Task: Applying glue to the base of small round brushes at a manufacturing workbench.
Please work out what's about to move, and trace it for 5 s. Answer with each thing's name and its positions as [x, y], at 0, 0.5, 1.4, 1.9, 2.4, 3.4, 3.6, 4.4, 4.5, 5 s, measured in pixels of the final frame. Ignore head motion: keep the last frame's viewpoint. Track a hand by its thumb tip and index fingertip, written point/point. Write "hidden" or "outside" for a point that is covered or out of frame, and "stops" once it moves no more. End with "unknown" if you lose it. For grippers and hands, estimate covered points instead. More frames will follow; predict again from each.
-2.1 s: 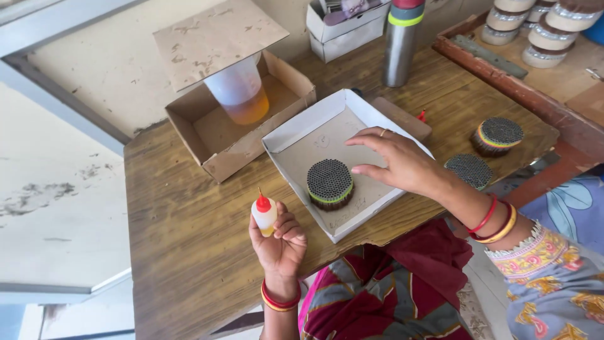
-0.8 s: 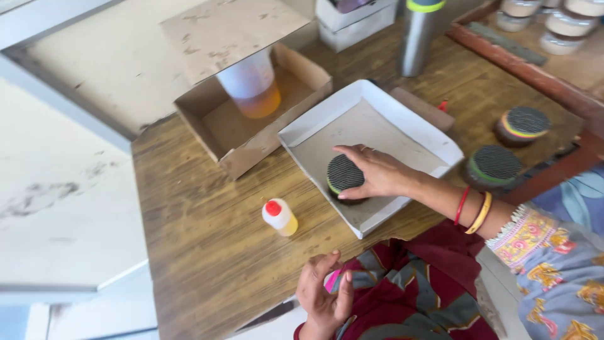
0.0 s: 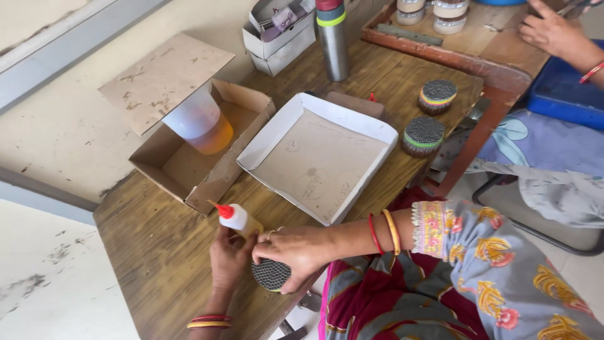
translucent glue squeeze bottle: [242, 222] [217, 226] [220, 237] [220, 237] [220, 237] [232, 213] [252, 194] [282, 197] [283, 197] [288, 208]
round bundle of brushes with lime band: [272, 272] [314, 298] stops
shallow white cardboard tray: [316, 158] [316, 158] [333, 157] [552, 290] [435, 289] [440, 295] stops
red nozzle cap with long yellow tip: [225, 211] [200, 218] [201, 227] [201, 227] [201, 227] [219, 204] [250, 185] [281, 185] [282, 190] [295, 201]
left hand: [254, 233]/[240, 221] [230, 238]/[206, 226] [299, 268]/[272, 244] outside/[326, 318] [359, 333]/[366, 323] [250, 206]/[217, 195] [272, 190]/[246, 177] [297, 198]/[284, 172] [296, 200]/[287, 177] [300, 206]/[294, 190]
right hand: [287, 289]/[260, 259] [291, 239]/[274, 208] [341, 211]/[336, 200] outside [470, 228]/[468, 224] [257, 198]/[250, 179] [245, 196]/[247, 175] [271, 185]/[266, 170] [274, 186]/[262, 166] [278, 194]/[248, 141]

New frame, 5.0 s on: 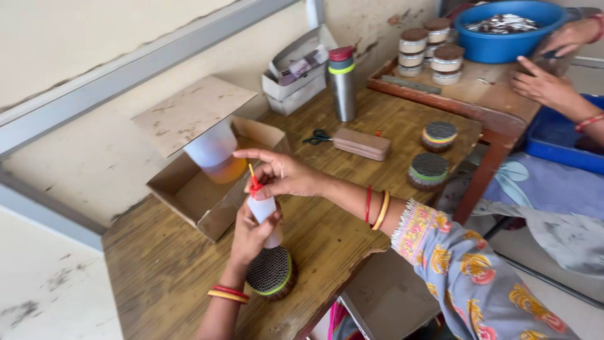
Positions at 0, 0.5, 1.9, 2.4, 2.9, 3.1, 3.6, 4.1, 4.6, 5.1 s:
translucent glue squeeze bottle: [265, 215] [271, 224] [268, 230] [270, 234] [277, 224] [324, 248] [373, 276] [388, 298] [394, 314] [373, 300]
red nozzle cap with long yellow tip: [255, 187] [262, 194] [289, 198] [312, 207] stops
red nozzle cap with short tip: [378, 133] [378, 133] [378, 133] [378, 133] [360, 128] [334, 210] [384, 267] [395, 299] [395, 305] [365, 309]
left hand: [277, 216]/[274, 203] [281, 224]/[283, 213] [281, 235]/[279, 218] [284, 241]/[279, 223] [293, 232]/[285, 211] [336, 258]/[332, 233] [394, 294]/[386, 276] [405, 315]/[404, 291] [406, 313]/[400, 267] [393, 307]/[387, 286]
right hand: [256, 200]/[235, 156] [262, 200]/[244, 152] [295, 205]/[280, 176] [376, 141]/[356, 130] [359, 139]/[353, 131] [346, 210]/[331, 201] [379, 276]/[377, 260] [391, 293]/[384, 275] [393, 299]/[375, 290] [376, 302]/[361, 285]

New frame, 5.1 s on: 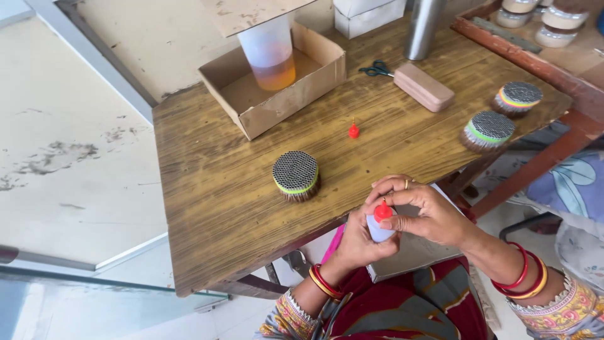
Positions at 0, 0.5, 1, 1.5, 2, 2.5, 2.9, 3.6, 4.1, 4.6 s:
translucent glue squeeze bottle: [380, 228] [311, 213] [236, 228] [363, 248] [371, 221] [357, 225] [360, 227] [354, 224] [363, 227] [359, 222]
round bundle of brushes with lime band: [296, 175] [296, 175] [274, 172] [421, 204] [397, 249] [409, 238] [410, 247] [404, 244] [411, 237] [406, 239]
red nozzle cap with short tip: [382, 212] [327, 194] [263, 211] [394, 274] [399, 245] [368, 249] [366, 255] [376, 242] [383, 249] [378, 238]
left hand: [397, 242]/[396, 222] [285, 232]/[317, 201] [231, 239]/[232, 215] [358, 249]/[365, 229] [370, 226]/[373, 208] [348, 215]/[362, 217] [354, 216]/[367, 222] [350, 224]/[360, 216] [360, 229]/[372, 221] [354, 221]/[366, 213]
right hand: [383, 229]/[373, 213] [325, 212]/[311, 195] [267, 200]/[278, 143] [401, 226]/[439, 185] [388, 274]/[401, 225] [402, 256]/[413, 226] [401, 274]/[411, 236] [396, 274]/[412, 228] [413, 264]/[420, 224] [406, 265]/[413, 224]

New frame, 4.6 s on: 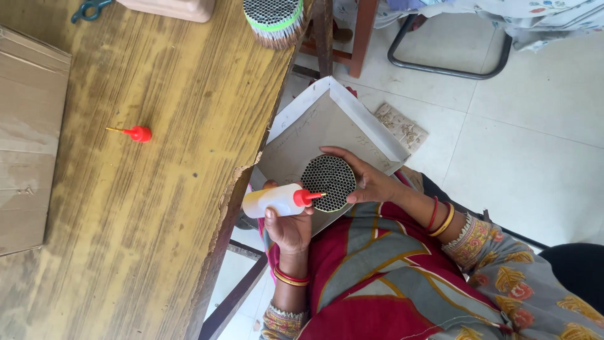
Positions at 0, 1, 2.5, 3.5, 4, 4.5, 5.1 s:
translucent glue squeeze bottle: [274, 201] [271, 200] [264, 217] [308, 236] [320, 238] [325, 241] [330, 241]
red nozzle cap with short tip: [304, 197] [300, 183] [294, 203] [331, 201] [336, 199] [339, 201] [341, 201]
left hand: [267, 210]/[274, 182] [273, 207]/[270, 183] [270, 225]/[269, 191] [333, 222]/[313, 199] [341, 221]/[319, 199] [346, 222]/[326, 202] [348, 223]/[331, 202]
right hand: [347, 207]/[324, 152] [342, 219]/[325, 160] [337, 222]/[320, 161] [333, 222]/[321, 168] stops

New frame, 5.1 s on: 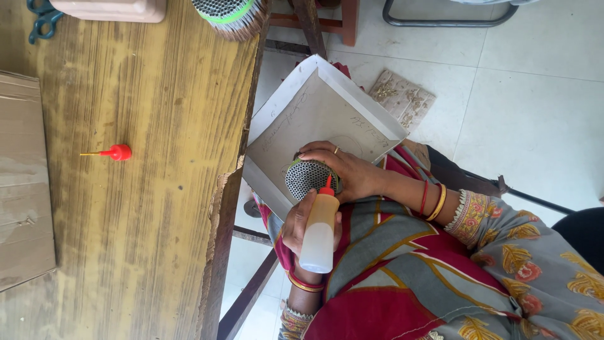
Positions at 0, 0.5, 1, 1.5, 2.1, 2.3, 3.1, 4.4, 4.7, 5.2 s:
translucent glue squeeze bottle: [320, 232] [320, 233] [320, 235] [303, 236] [326, 238] [324, 242] [327, 241] [316, 239] stops
left hand: [338, 210]/[314, 192] [339, 212]/[315, 193] [339, 214]/[315, 195] [325, 216]/[300, 196] [342, 216]/[318, 197] [343, 220]/[319, 199] [343, 220]/[319, 200] [336, 216]/[309, 198] [336, 215]/[310, 196] [338, 213]/[315, 197]

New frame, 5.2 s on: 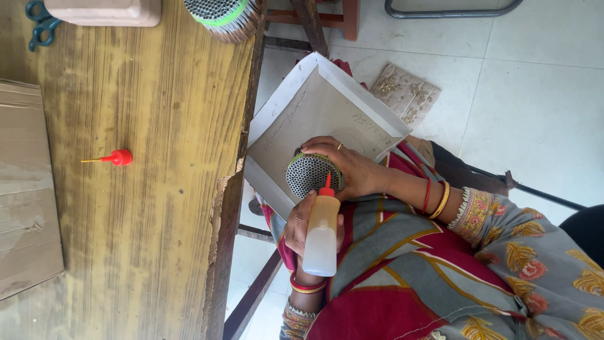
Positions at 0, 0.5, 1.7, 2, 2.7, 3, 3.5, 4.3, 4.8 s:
translucent glue squeeze bottle: [322, 235] [323, 236] [328, 237] [325, 242] [326, 242] [326, 244] [325, 246] [325, 249] [330, 245]
red nozzle cap with short tip: [327, 190] [329, 191] [331, 193] [331, 198] [332, 198] [332, 200] [332, 202] [331, 205] [335, 201]
left hand: [340, 209]/[316, 193] [341, 213]/[315, 193] [341, 214]/[317, 196] [342, 218]/[316, 200] [342, 218]/[318, 199] [342, 222]/[317, 202] [342, 224]/[317, 204] [342, 226]/[317, 206] [345, 222]/[321, 202]

